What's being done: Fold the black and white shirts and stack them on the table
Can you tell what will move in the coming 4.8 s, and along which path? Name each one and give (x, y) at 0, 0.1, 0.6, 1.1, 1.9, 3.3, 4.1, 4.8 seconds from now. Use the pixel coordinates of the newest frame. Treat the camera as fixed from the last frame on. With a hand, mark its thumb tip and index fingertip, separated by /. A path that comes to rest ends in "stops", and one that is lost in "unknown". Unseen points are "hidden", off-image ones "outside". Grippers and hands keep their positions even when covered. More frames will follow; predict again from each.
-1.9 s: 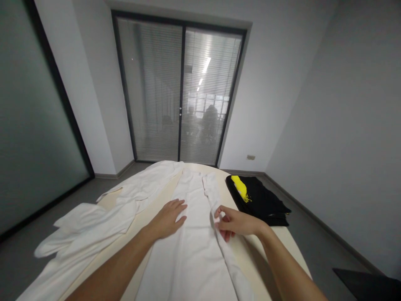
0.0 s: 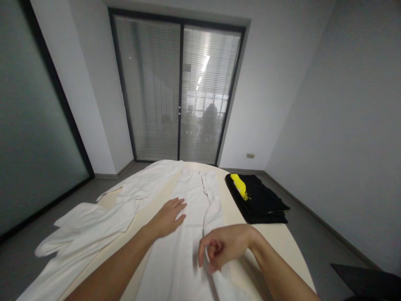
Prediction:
white shirt: (192, 229) (192, 230) (192, 230) (192, 230) (192, 230) (195, 217) stops
right hand: (216, 282)/(202, 271) (222, 288)/(197, 271) outside outside outside (211, 202)/(212, 205) (209, 202)/(205, 203) (204, 203)/(201, 204)

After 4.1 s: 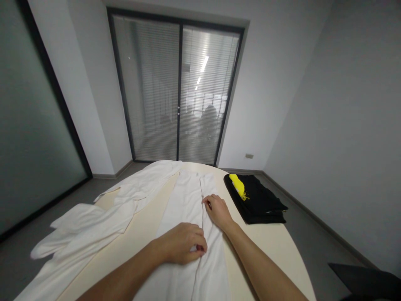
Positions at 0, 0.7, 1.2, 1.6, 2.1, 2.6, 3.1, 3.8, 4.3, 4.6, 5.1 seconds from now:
white shirt: (192, 219) (192, 219) (194, 231) (192, 231) (192, 231) (192, 232) (190, 231) stops
left hand: (201, 254)/(204, 256) (198, 252)/(199, 255) (190, 224)/(188, 225) (182, 218)/(181, 222) (188, 220)/(185, 223) (185, 224)/(183, 227) (173, 244)/(183, 244) (175, 251)/(182, 254) (172, 259)/(182, 263) (174, 269)/(180, 268) (175, 284)/(182, 278)
right hand: (208, 202)/(203, 203) (203, 204)/(200, 205) (200, 209)/(195, 203) (198, 211)/(196, 206) (197, 212)/(195, 206) (199, 208)/(195, 205) (205, 251)/(194, 247) (201, 262)/(194, 260) (200, 270)/(191, 262) (200, 272)/(193, 265) (201, 274)/(192, 264)

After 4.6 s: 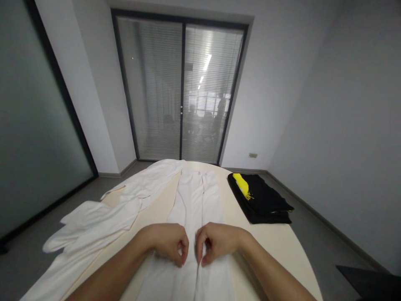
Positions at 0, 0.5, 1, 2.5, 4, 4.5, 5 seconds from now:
white shirt: (194, 227) (194, 226) (195, 226) (196, 223) (189, 218) (191, 223) (195, 225)
left hand: (178, 265)/(184, 266) (179, 280)/(187, 275) (181, 298)/(187, 292) (184, 209)/(187, 203) (176, 203)/(179, 192) (179, 204)/(179, 192) (181, 209)/(181, 196)
right hand: (204, 269)/(197, 263) (205, 271)/(196, 262) (205, 274)/(197, 264) (199, 282)/(185, 256) (194, 180)/(195, 176) (189, 193)/(194, 185) (207, 195)/(209, 194)

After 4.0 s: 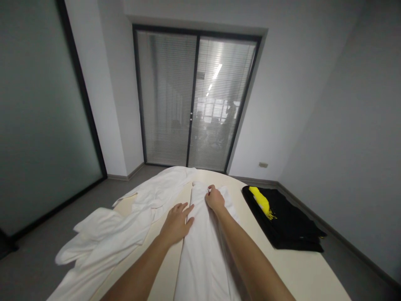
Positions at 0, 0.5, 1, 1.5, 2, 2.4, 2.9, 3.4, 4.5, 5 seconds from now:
white shirt: (204, 237) (208, 244) (212, 245) (213, 246) (213, 244) (210, 244) (210, 238) (211, 242) (217, 250) (220, 253)
left hand: (192, 219)/(193, 206) (195, 220)/(194, 206) (197, 226)/(197, 211) unknown
right hand: (209, 192)/(209, 188) (205, 209)/(210, 199) (224, 212)/(225, 210) (216, 210)/(219, 206) (217, 205)/(215, 204) (219, 195)/(219, 192) (220, 189)/(220, 189) (221, 201)/(220, 199) (232, 248)/(234, 252) (230, 259)/(226, 253)

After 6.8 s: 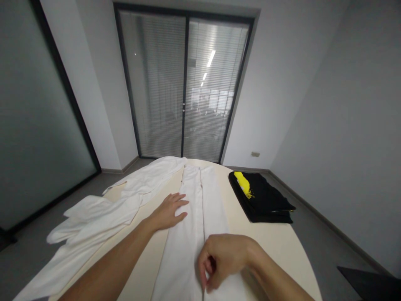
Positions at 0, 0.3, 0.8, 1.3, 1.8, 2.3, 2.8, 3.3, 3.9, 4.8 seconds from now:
white shirt: (197, 226) (198, 225) (198, 225) (198, 224) (197, 224) (201, 221) (201, 220) (198, 238) (199, 222) (198, 235)
left hand: (186, 214)/(189, 203) (186, 214)/(189, 203) (186, 214)/(189, 203) (185, 214)/(188, 203) (183, 200)/(191, 208) (195, 218)/(196, 215) (190, 218)/(192, 216) (186, 247)/(187, 243) (183, 213)/(187, 206) (178, 231)/(183, 224)
right hand: (211, 300)/(203, 290) outside/(197, 293) outside outside (206, 252)/(204, 246) (207, 223)/(203, 225) (205, 221)/(200, 221) (206, 244)/(199, 242) (216, 218)/(214, 219) (215, 239)/(214, 233)

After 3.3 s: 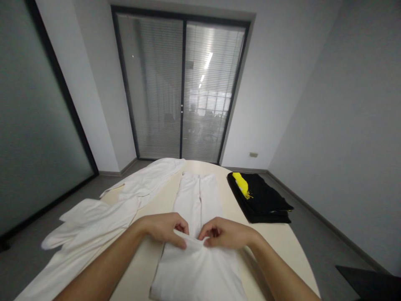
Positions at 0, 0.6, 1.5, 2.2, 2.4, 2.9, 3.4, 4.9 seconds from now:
white shirt: (197, 240) (198, 224) (197, 237) (197, 237) (198, 247) (198, 244) (198, 253) (198, 244)
left hand: (184, 249)/(186, 245) (181, 215)/(185, 208) (177, 233)/(182, 227) (181, 213)/(185, 204) (180, 225)/(186, 218) (181, 206)/(183, 195) (181, 218)/(186, 209) (177, 195)/(179, 193)
right hand: (205, 246)/(198, 244) (214, 219)/(213, 220) (214, 240)/(213, 235) (214, 215)/(211, 214) (215, 229)/(212, 228) (215, 207)/(212, 205) (219, 222)/(214, 223) (218, 200)/(214, 198)

